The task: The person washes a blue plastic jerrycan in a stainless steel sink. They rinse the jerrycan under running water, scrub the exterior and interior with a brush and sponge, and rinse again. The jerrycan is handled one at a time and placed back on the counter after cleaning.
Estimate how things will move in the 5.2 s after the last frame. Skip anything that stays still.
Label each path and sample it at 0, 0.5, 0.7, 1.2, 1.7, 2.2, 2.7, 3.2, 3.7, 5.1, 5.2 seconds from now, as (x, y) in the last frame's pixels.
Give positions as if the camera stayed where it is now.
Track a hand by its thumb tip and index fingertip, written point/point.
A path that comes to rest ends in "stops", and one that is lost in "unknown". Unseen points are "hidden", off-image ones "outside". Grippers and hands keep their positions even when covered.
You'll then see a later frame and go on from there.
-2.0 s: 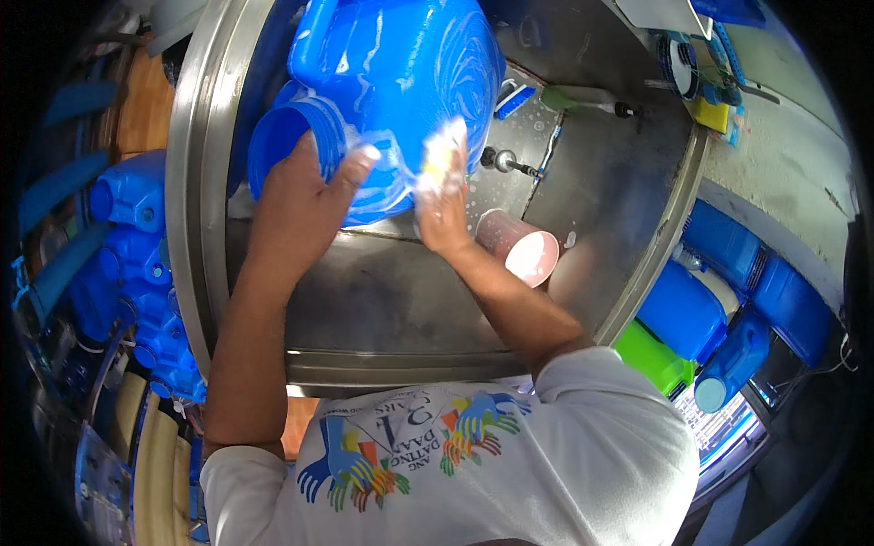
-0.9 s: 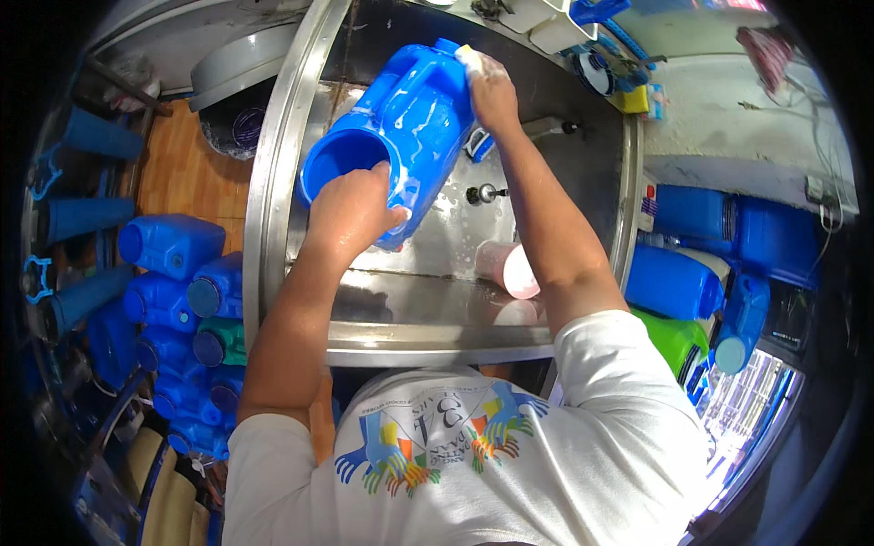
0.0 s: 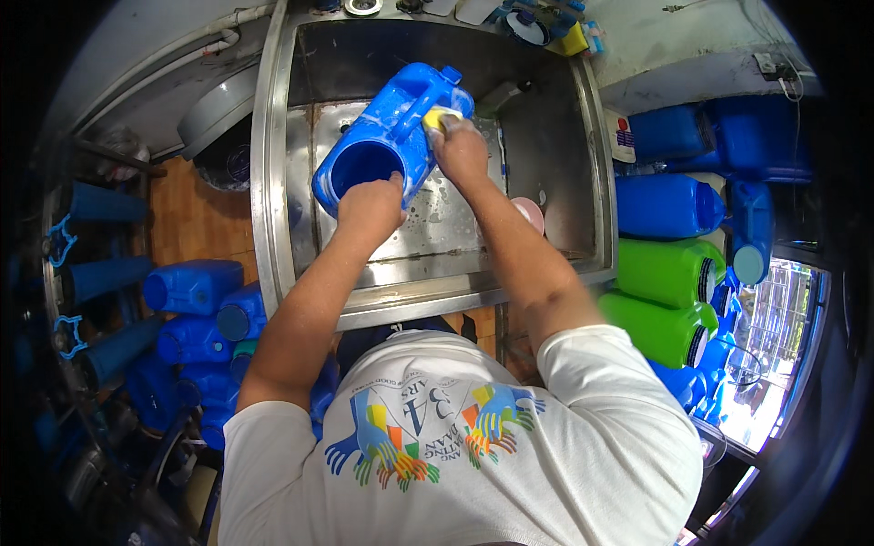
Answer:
blue plastic jerrycan: (391, 139) (394, 141) (393, 141) (395, 142) (391, 149) (400, 170) (406, 162) (406, 174) (398, 173) (417, 159) (417, 161)
yellow and green sponge: (440, 120) (409, 150) (407, 148) (432, 136) (445, 105) (447, 121) (482, 182) (419, 133) (414, 143) (525, 168) (503, 147)
left hand: (398, 215)/(391, 182) (388, 215)/(387, 186) (392, 221)/(389, 183) (387, 219)/(383, 184) (368, 227)/(366, 197) (428, 167)/(423, 136) (430, 163)/(425, 138) (422, 180)/(400, 100) (420, 178)/(386, 93) (443, 163)/(436, 129) (446, 165)/(436, 139)
right hand: (433, 137)/(445, 126) (406, 166)/(413, 160) (406, 165)/(411, 160) (433, 156)/(427, 138) (446, 126)/(447, 108) (451, 140)/(455, 120) (487, 166)/(482, 173) (426, 150)/(430, 139) (419, 153)/(421, 146) (512, 173)/(515, 170) (503, 159)/(505, 161)

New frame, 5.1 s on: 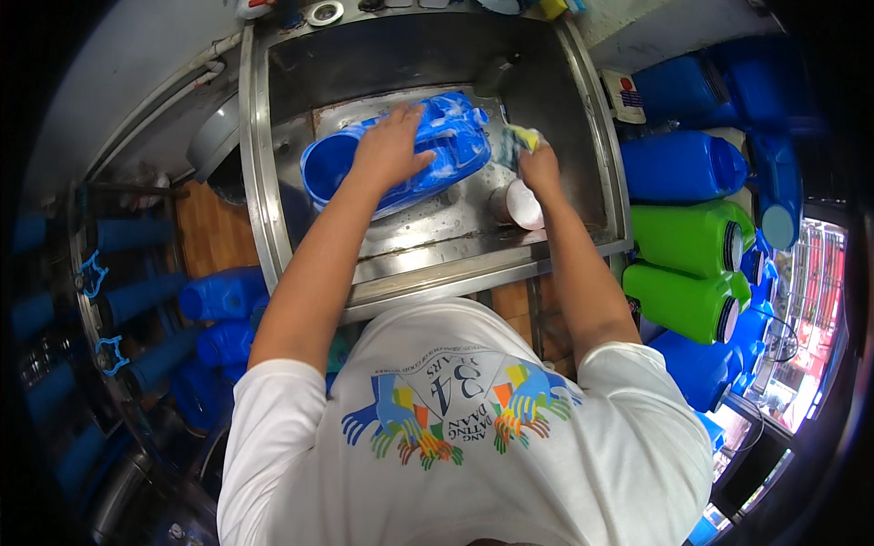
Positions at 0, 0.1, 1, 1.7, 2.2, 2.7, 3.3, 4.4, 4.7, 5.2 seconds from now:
blue plastic jerrycan: (399, 153) (402, 154) (395, 147) (399, 152) (393, 144) (373, 148) (362, 153) (353, 137) (357, 136) (400, 140)
yellow and green sponge: (519, 143) (494, 125) (367, 95) (415, 78) (407, 106) (435, 149) (434, 131) (366, 115) (459, 203) (498, 154)
left hand: (425, 152)/(412, 120) (430, 153)/(419, 128) (356, 210)/(338, 183) (357, 202)/(343, 181) (372, 165)/(358, 141) (372, 185)/(388, 151) (327, 147)/(304, 146) (326, 145)/(302, 138) (353, 145)/(328, 131) (373, 101)/(361, 85)
right hand: (505, 150)/(510, 146) (495, 137)/(500, 138) (375, 105)/(377, 101) (418, 85)/(413, 80) (426, 121)/(407, 104) (436, 153)/(430, 135) (419, 127)/(421, 127) (369, 129)/(362, 103) (457, 201)/(460, 192) (482, 152)/(491, 148)

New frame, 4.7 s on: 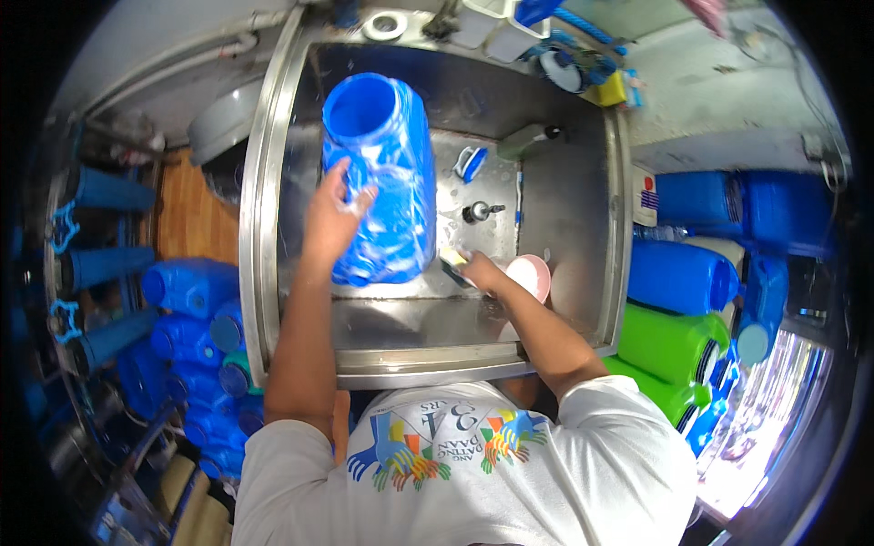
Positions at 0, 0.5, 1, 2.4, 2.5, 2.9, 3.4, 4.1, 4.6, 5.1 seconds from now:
blue plastic jerrycan: (382, 180) (429, 203) (415, 207) (427, 221) (432, 220) (459, 213) (460, 208) (458, 210) (461, 217) (462, 219)
yellow and green sponge: (455, 265) (509, 232) (519, 283) stops
left hand: (377, 191)/(351, 163) (414, 150)/(405, 126) (378, 2)/outside (441, 214)/(440, 227) (449, 211)/(453, 229) (439, 93)/(452, 113) (448, 98)/(453, 95) (452, 102)/(456, 100) (477, 180)/(453, 103) (475, 200)/(435, 107)
right hand: (457, 265)/(460, 255) (503, 233)/(510, 228) (431, 237)/(449, 205) (493, 162)/(484, 137) (500, 164)/(492, 134) (463, 180)/(472, 144) (478, 127)/(484, 108) (463, 125)/(463, 110) (465, 117)/(472, 100) (460, 130)/(472, 106)

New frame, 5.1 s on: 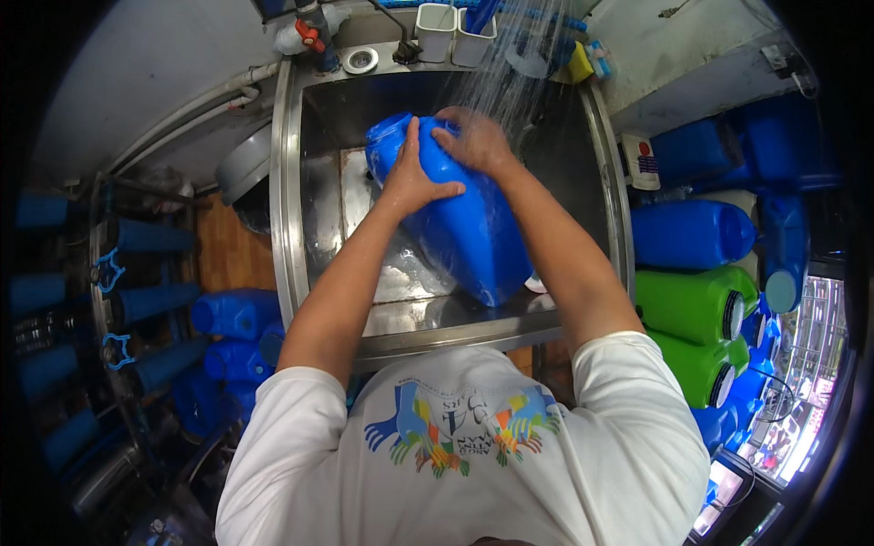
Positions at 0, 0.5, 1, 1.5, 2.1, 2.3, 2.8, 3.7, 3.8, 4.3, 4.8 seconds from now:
left hand: (461, 193)/(411, 122) (475, 191)/(430, 115) (469, 183)/(429, 124) (473, 184)/(435, 124) (466, 177)/(426, 126) (462, 180)/(425, 127) (469, 155)/(441, 115) (475, 136)/(463, 101) (471, 138)/(447, 108) (484, 135)/(470, 114) (476, 129)/(464, 107)
right hand: (435, 136)/(445, 112) (456, 125)/(461, 121) (444, 132)/(449, 115) (442, 133)/(445, 112) (450, 132)/(458, 116) (434, 134)/(440, 114) (460, 179)/(477, 150) (457, 200)/(466, 178) (460, 203)/(469, 183) (461, 200)/(477, 177) (451, 197)/(465, 174)

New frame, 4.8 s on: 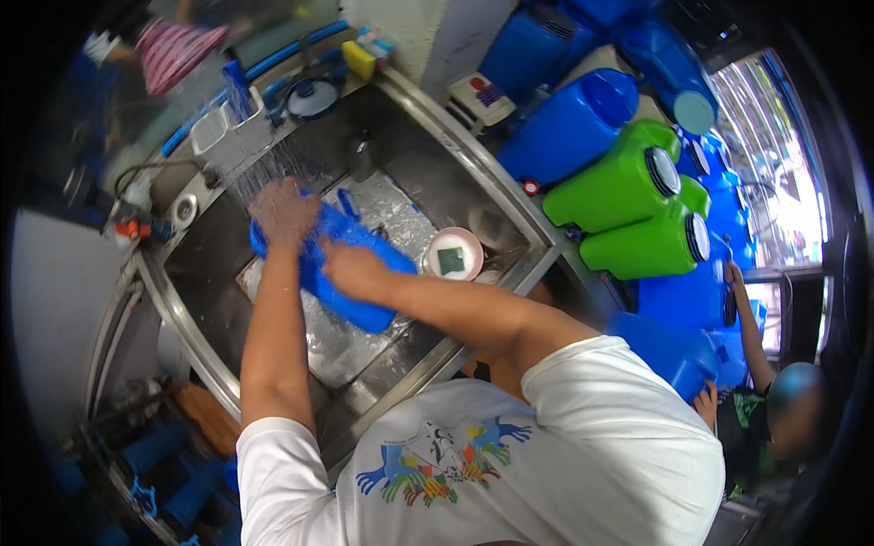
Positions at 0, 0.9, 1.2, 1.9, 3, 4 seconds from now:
left hand: (308, 195)/(287, 183) (305, 187)/(288, 175) (299, 189)/(283, 176) (305, 192)/(289, 179) (264, 244)/(244, 230) (346, 250)/(331, 223)
right hand: (327, 270)/(326, 240) (325, 265)/(325, 233) (318, 265)/(319, 233) (325, 267)/(323, 233) (263, 243)/(262, 233) (308, 226)/(319, 209)

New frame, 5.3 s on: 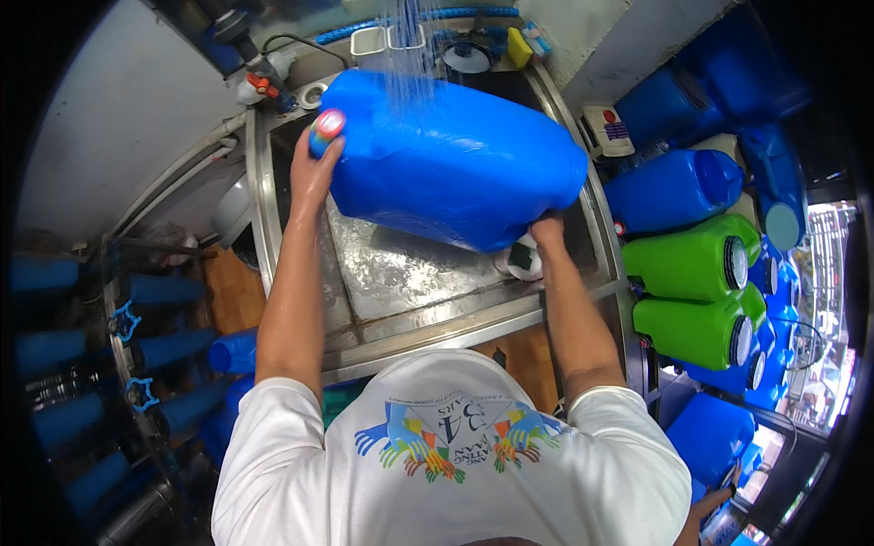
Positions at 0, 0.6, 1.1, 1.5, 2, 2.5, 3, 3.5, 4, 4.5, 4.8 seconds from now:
blue plastic jerrycan: (451, 161) (413, 128) (418, 123) (416, 134) (434, 126) (405, 135) (436, 138) (417, 143) (447, 139) (439, 146) (445, 149)
left hand: (343, 140)/(327, 123) (412, 78)/(366, 24) (328, 60)/(298, 74) (304, 85)/(307, 103) (372, 52)/(356, 52) (431, 81)/(404, 36) (430, 31)/(388, 2) (381, 40)/(355, 37) (399, 70)/(411, 30) (405, 82)/(405, 54) (390, 91)/(398, 58)
right hand: (536, 197)/(536, 192) (444, 201)/(436, 204) (462, 196)/(459, 194) (468, 198)/(465, 196) (468, 198)/(465, 196) (447, 204)/(441, 204) (449, 200)/(447, 198) (472, 210)/(474, 207) (476, 211)/(479, 210) (473, 213)/(473, 213) (479, 218)/(475, 217)

